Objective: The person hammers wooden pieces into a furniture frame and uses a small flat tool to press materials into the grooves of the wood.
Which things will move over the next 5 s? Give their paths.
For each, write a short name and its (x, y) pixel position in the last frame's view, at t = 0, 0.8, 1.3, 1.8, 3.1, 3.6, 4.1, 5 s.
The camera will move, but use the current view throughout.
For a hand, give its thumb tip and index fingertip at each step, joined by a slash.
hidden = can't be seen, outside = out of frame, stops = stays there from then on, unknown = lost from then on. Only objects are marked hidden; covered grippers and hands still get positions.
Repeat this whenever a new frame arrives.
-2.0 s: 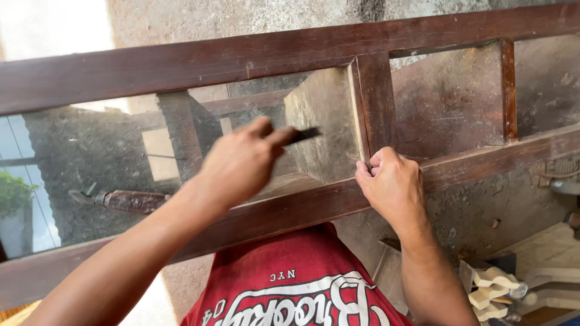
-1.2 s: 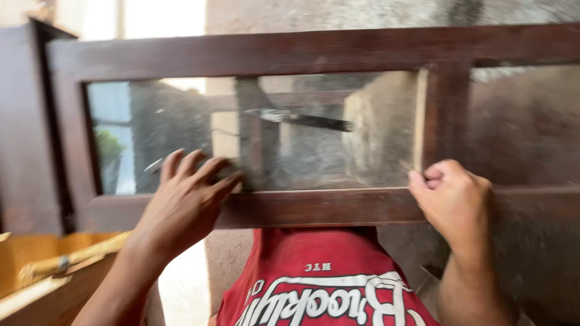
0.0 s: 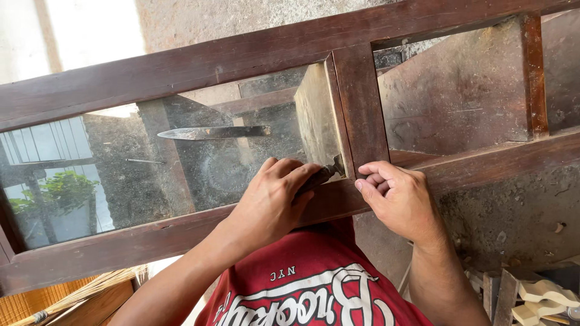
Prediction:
flat pointed metal blade: (215, 133) (215, 133) (215, 133) (215, 133) (515, 203) (391, 176) (370, 161) (371, 158)
chisel with dark wooden handle: (313, 177) (328, 170) (326, 170) (210, 182) (103, 199) stops
left hand: (307, 193)/(313, 164) (326, 191)/(303, 167) (328, 190)/(305, 172) (218, 198)/(200, 186) (249, 165)/(253, 138) (338, 167)/(348, 154) (340, 166)/(355, 154) (341, 166)/(356, 158)
right hand: (360, 182)/(364, 168) (360, 181)/(363, 168) (360, 181)/(363, 168) (316, 164)/(314, 148) (494, 182)/(495, 166) (370, 171)/(377, 170) (365, 170)/(379, 177) (374, 174)/(381, 182)

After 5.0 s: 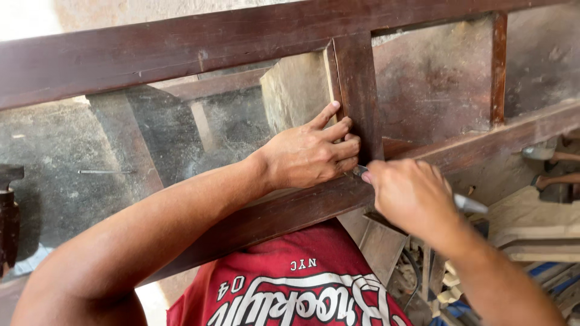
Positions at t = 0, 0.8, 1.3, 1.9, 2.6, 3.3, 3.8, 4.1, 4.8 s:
flat pointed metal blade: (417, 189) (432, 208) (408, 188) (406, 185) (415, 192) (427, 185) (424, 183) (414, 191) (461, 162)
left hand: (339, 168)/(352, 158) (338, 171)/(352, 156) (340, 174)/(351, 159) (338, 171)/(349, 159) (337, 156)/(358, 137) (334, 175)/(355, 133) (345, 158)/(359, 120) (339, 135)/(349, 107) (345, 82)/(353, 27)
right hand: (372, 174)/(378, 182) (375, 179)/(378, 187) (369, 184)/(373, 186) (361, 173)/(373, 184) (385, 219)/(388, 189) (384, 221)/(387, 185) (384, 223)/(384, 184) (395, 219)/(377, 185) (403, 160)/(402, 140)

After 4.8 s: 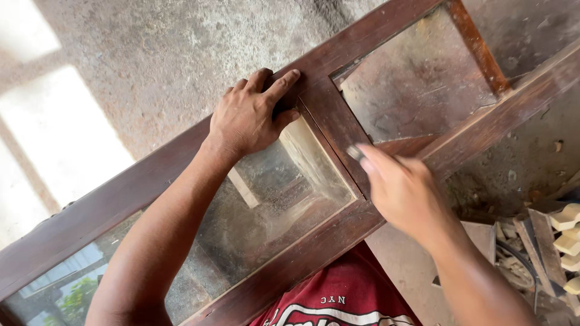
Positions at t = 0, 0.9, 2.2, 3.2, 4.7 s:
flat pointed metal blade: (361, 158) (346, 126) (313, 115) (377, 199) (362, 157)
left hand: (299, 113)/(293, 69) (291, 117)/(289, 80) (287, 117)/(286, 84) (321, 222)/(323, 207) (348, 242)/(345, 193)
right hand: (366, 165)/(362, 148) (310, 116)/(316, 117) (312, 116)/(320, 118) (388, 212)/(376, 189) (340, 181)/(369, 121)

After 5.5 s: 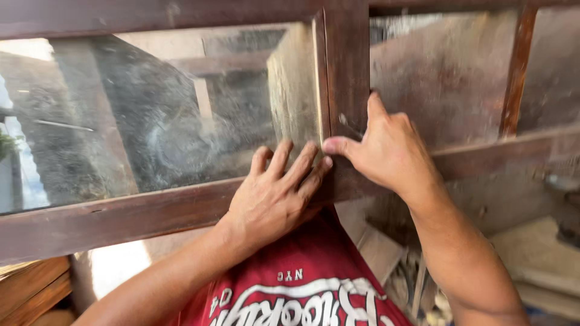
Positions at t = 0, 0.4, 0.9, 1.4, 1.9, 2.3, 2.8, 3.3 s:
flat pointed metal blade: (353, 129) (351, 146) (250, 195) (217, 195) (256, 200) (275, 215) (282, 201) (291, 203)
left hand: (316, 207)/(325, 158) (266, 228)/(244, 177) (222, 245)/(180, 195) (218, 248)/(175, 199) (172, 224)/(151, 196) (167, 206)/(162, 202) (168, 204)/(167, 191) (173, 200)/(168, 188)
right hand: (323, 148)/(376, 104) (340, 162)/(332, 123) (264, 200)/(247, 184) (226, 203)/(216, 187) (237, 207)/(230, 190) (257, 213)/(242, 187) (255, 194)/(256, 182) (269, 194)/(266, 181)

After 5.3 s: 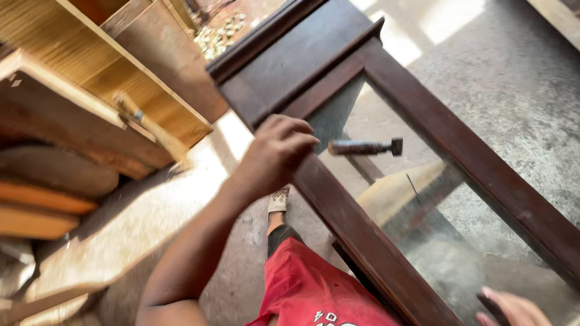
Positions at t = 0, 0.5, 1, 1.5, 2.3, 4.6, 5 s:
flat pointed metal blade: (491, 308) (397, 181) (418, 124) (440, 70) (443, 43) (423, 250) (423, 250)
chisel with dark wooden handle: (365, 148) (365, 148) (365, 148) (365, 148) (365, 148) (346, 154) (258, 103)
left hand: (311, 151)/(314, 142) (317, 143)/(335, 136) (325, 141)/(337, 129) (331, 138)/(351, 119) (336, 128)/(349, 114) (326, 157)/(314, 120) (248, 71)/(248, 68)
right hand: (479, 315)/(486, 292) (392, 208)/(392, 185) (423, 145)/(420, 130) (415, 88)/(399, 78) (413, 74)/(419, 73) outside (506, 322)/(530, 315)

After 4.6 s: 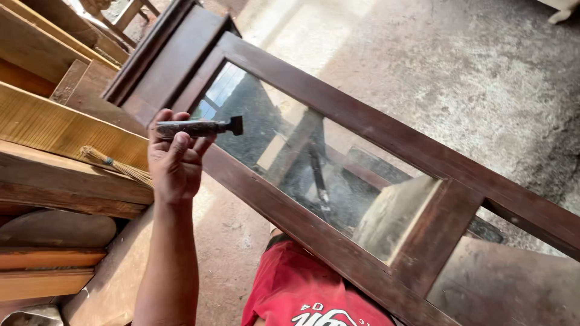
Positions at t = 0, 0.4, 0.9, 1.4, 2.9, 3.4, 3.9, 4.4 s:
chisel with dark wooden handle: (198, 128) (144, 120) (169, 52) (219, 53) (237, 52) (238, 51) (235, 52) (164, 119)
claw hammer with wooden handle: hidden hidden hidden (318, 142) (246, 31) (245, 32) (233, 32) (261, 95)
left hand: (185, 135)/(167, 113) (128, 102)/(130, 101) (149, 54)/(143, 29) (206, 55)/(203, 40) (229, 59)/(230, 19) (230, 57)/(229, 18) (228, 59)/(226, 15) (158, 119)/(149, 99)
right hand: (536, 261)/(572, 252) (451, 229)/(478, 216) (347, 200)/(373, 186) (300, 157)/(318, 134) (255, 54)/(249, 10) (253, 54)/(252, 14) (241, 58)/(238, 12) (262, 114)/(257, 74)

